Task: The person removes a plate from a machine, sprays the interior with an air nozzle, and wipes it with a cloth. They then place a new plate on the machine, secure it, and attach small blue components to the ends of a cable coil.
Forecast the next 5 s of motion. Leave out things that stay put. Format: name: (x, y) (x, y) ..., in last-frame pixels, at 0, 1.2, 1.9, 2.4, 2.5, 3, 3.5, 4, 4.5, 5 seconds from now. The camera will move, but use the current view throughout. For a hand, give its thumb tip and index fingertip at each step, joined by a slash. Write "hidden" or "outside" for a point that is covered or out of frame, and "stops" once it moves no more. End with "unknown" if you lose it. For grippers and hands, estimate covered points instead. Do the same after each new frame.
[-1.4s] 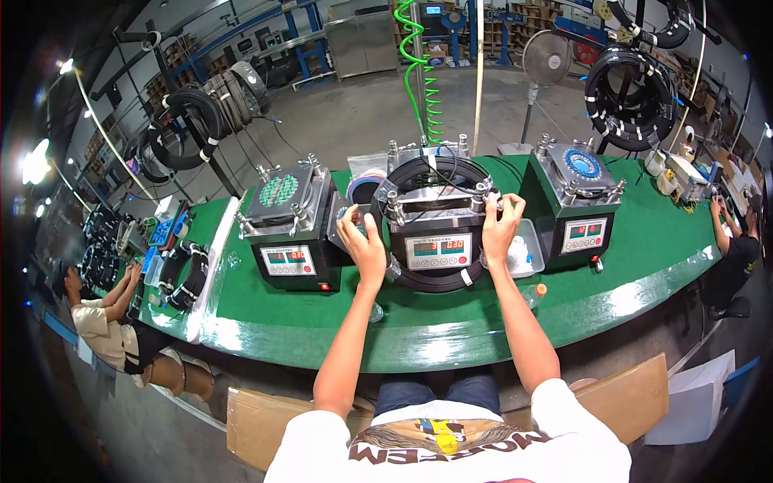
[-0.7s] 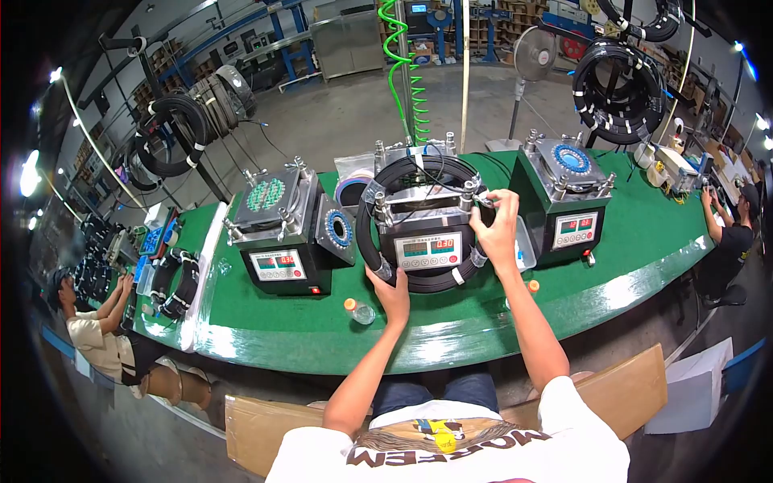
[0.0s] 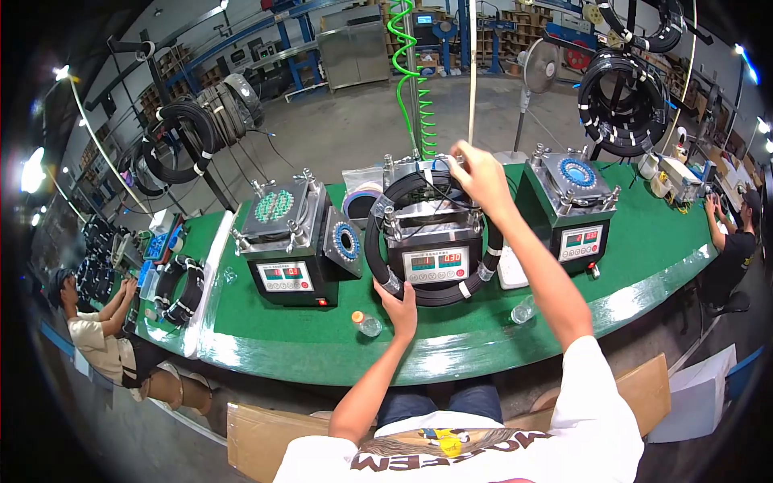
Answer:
black cable coil with blue connectors: (434, 238) (434, 238) (435, 239) (434, 241) (433, 240) (436, 240) (455, 245) (563, 224) (613, 210) (601, 210)
left hand: (408, 283)/(375, 271) (378, 254)/(357, 241) (412, 167)/(417, 158) (421, 158)/(413, 156) (406, 161)/(398, 162) (382, 238)/(381, 249) (394, 232)/(394, 249) (509, 205)/(505, 221) (576, 199)/(572, 208) (575, 212)/(568, 222)
right hand: (451, 161)/(459, 157) (477, 172)/(483, 168) (482, 184)/(487, 184) (484, 183)/(485, 187) (489, 185)/(485, 192) (497, 202)/(484, 214) (527, 187)/(513, 198) (620, 178)/(607, 184) (648, 180)/(639, 186) (635, 186)/(626, 192)

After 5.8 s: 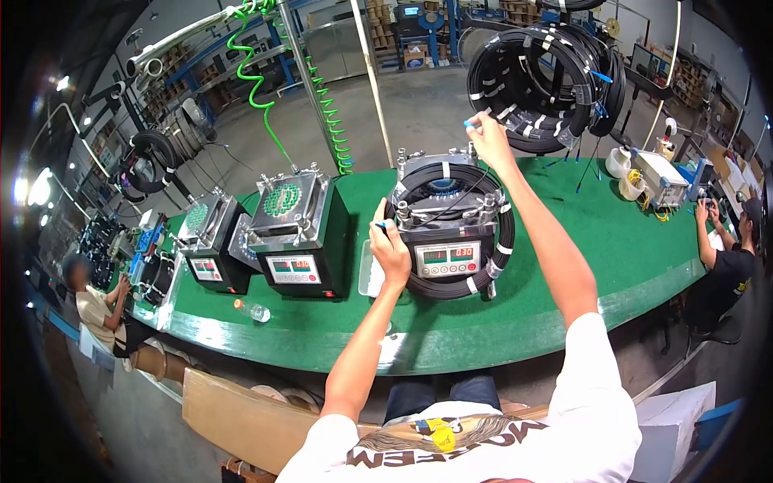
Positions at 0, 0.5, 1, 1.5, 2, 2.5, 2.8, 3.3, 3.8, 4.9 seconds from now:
left hand: (388, 219)/(381, 203) (392, 225)/(384, 208) (397, 226)/(387, 213) (398, 226)/(382, 208) (397, 226)/(383, 209) (386, 214)/(380, 203) (409, 128)/(393, 116) (425, 160)/(420, 159) (426, 161)/(420, 164) (436, 146)/(430, 158)
right hand: (469, 127)/(471, 122) (455, 159)/(453, 153) (459, 160)/(455, 155) (452, 155)/(445, 152) (455, 163)/(450, 154) (455, 145)/(455, 160) (508, 201)/(502, 195) (499, 247)/(507, 239) stops

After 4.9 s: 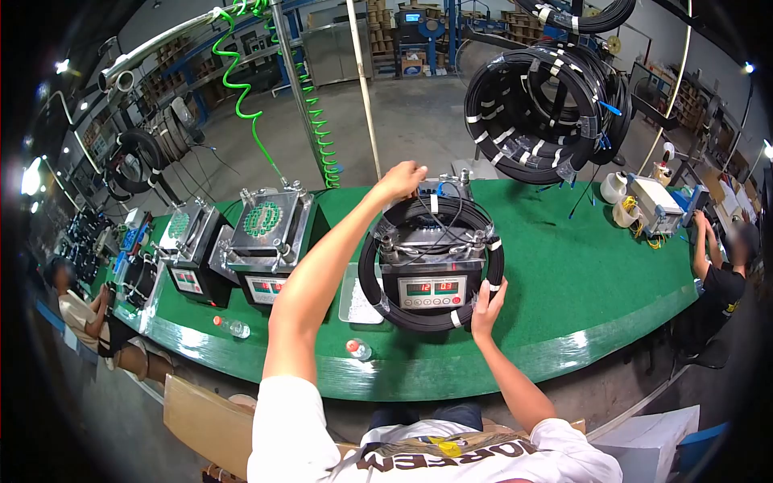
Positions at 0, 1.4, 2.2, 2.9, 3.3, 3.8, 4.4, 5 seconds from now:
left hand: (427, 172)/(419, 184) (375, 270)/(360, 251) (376, 271)/(359, 253) (375, 270)/(359, 252) (375, 271)/(360, 253) (358, 237)/(356, 240) (389, 165)/(389, 171) (378, 166)/(385, 168)
right hand: (487, 282)/(493, 272) (467, 153)/(468, 175) (462, 158)/(469, 177) (465, 164)/(466, 159) (492, 173)/(481, 175) (505, 244)/(490, 252) stops

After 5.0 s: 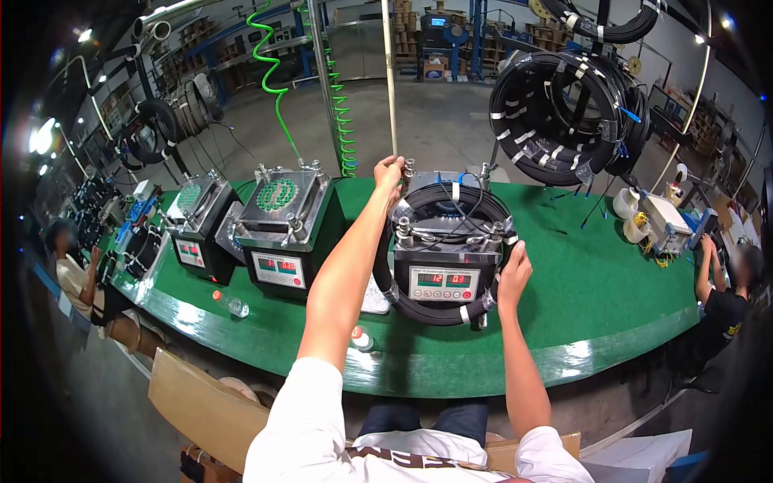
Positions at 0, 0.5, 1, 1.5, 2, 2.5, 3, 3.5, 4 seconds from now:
left hand: (399, 154)/(406, 157) (395, 152)/(399, 154) (401, 157)/(390, 149) (436, 262)/(427, 232) (407, 240)/(402, 225) (385, 241)/(383, 239) (392, 249)/(384, 240) (382, 244)/(377, 238) (391, 242)/(380, 225)
right hand: (520, 244)/(507, 252) (488, 290)/(516, 278) (487, 291)/(515, 278) (488, 291)/(516, 278) (489, 289)/(517, 278) (526, 243)/(504, 255) (504, 284)/(518, 271) (466, 257)/(483, 239) (509, 248)/(511, 241)

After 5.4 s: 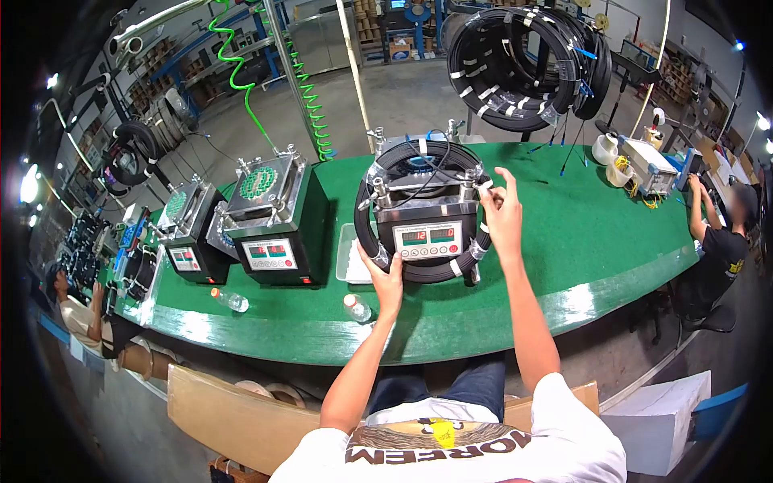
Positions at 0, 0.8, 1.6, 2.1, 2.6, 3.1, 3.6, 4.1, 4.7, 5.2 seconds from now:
left hand: (398, 254)/(358, 240) (371, 230)/(356, 222) (371, 206)/(362, 204) (360, 152)/(352, 168) (372, 126)/(375, 137) (372, 131)/(378, 141) (378, 127)/(389, 139) (351, 123)/(373, 137) (367, 152)/(365, 146) (358, 178)/(369, 202)
right hand: (483, 193)/(497, 170) (450, 251)/(467, 204) (484, 193)/(490, 190) (485, 146)/(482, 158) (455, 118)/(449, 121) (465, 118)/(463, 119) (484, 113)/(459, 128) (471, 109)/(444, 131) (471, 139)/(455, 147) (500, 169)/(479, 199)

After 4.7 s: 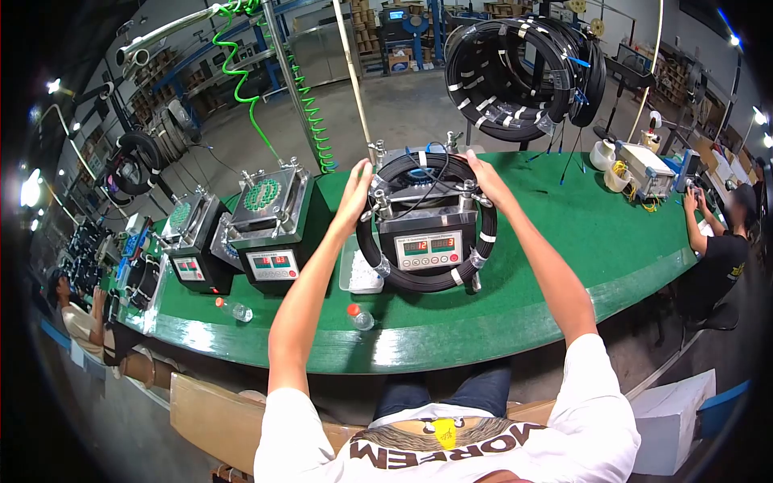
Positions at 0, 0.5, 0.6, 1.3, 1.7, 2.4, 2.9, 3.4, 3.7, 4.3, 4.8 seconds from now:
left hand: (368, 165)/(367, 159) (360, 190)/(371, 213) (355, 197)/(362, 220) (387, 256)/(357, 244) (391, 261)/(356, 243) (240, 225)/(245, 218) (152, 252)/(155, 246) (146, 221)/(149, 218) (164, 218)/(171, 215) (161, 229)/(167, 214) (161, 224)/(159, 208)
right hand: (469, 151)/(454, 158) (498, 179)/(478, 209) (498, 181)/(480, 209) (474, 243)/(498, 227) (471, 248)/(500, 232) (425, 157)/(419, 141) (233, 189)/(223, 176) (188, 213)/(185, 203) (189, 209)/(196, 198) (191, 209)/(204, 202) (172, 198)/(172, 202)

